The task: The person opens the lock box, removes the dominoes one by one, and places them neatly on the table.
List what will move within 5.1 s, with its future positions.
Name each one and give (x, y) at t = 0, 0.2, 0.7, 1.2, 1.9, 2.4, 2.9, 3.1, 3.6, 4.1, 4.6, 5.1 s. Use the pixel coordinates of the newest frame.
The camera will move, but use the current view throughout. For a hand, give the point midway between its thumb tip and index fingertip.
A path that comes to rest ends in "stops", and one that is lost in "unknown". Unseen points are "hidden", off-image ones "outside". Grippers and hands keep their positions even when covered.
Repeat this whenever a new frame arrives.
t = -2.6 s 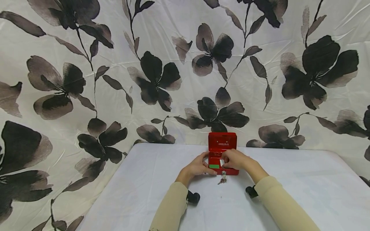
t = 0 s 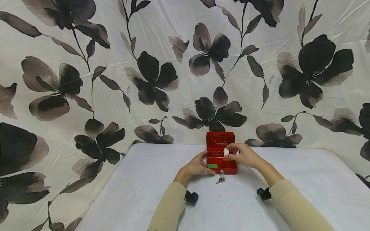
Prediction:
white domino: (227, 152) (230, 152) (237, 154) (246, 155) (254, 158) stops
right hand: (220, 152) (223, 153) (229, 154) (238, 156) (247, 159) (245, 159) (245, 159) (245, 159) (245, 158) (250, 158) (248, 157) (239, 157)

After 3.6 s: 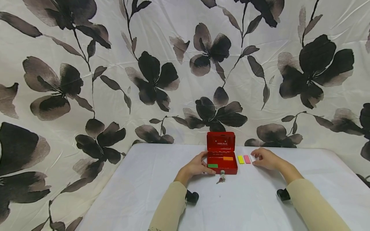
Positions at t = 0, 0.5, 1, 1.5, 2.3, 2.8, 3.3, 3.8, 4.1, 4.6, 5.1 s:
right hand: (245, 158) (251, 158) (249, 157) (240, 157) (223, 158) (219, 160) (219, 162) (217, 164) (215, 164) (213, 164) (211, 163)

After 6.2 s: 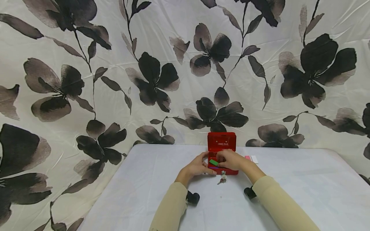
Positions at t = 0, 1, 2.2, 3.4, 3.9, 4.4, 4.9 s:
green domino: (214, 162) (215, 162) (215, 162) (218, 160) (226, 157) (240, 156) (251, 156)
right hand: (211, 163) (208, 162) (208, 163) (210, 160) (217, 158) (232, 157) (241, 157)

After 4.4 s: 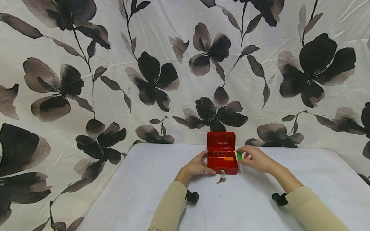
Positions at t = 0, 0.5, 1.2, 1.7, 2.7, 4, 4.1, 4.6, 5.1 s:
green domino: (239, 156) (250, 156) (260, 156) stops
right hand: (231, 157) (241, 156) (252, 157) (252, 157) (251, 158) (251, 158) (251, 158) (255, 158) (248, 156)

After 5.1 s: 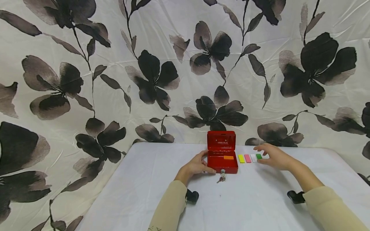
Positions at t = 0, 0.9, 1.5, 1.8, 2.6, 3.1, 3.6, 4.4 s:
right hand: (248, 155) (227, 158) (216, 158) (213, 161) (208, 163) (208, 164) (209, 161) (213, 162)

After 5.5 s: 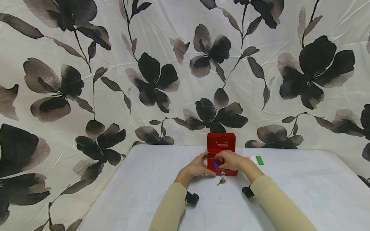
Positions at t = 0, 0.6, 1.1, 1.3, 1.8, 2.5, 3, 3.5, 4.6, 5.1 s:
purple domino: (216, 164) (216, 164) (217, 164) (217, 163) (220, 162) (224, 161) (228, 160) (236, 158) (264, 155) (269, 158)
right hand: (210, 164) (210, 164) (210, 163) (210, 163) (212, 162) (216, 161) (219, 160) (228, 159) (254, 158) (260, 159)

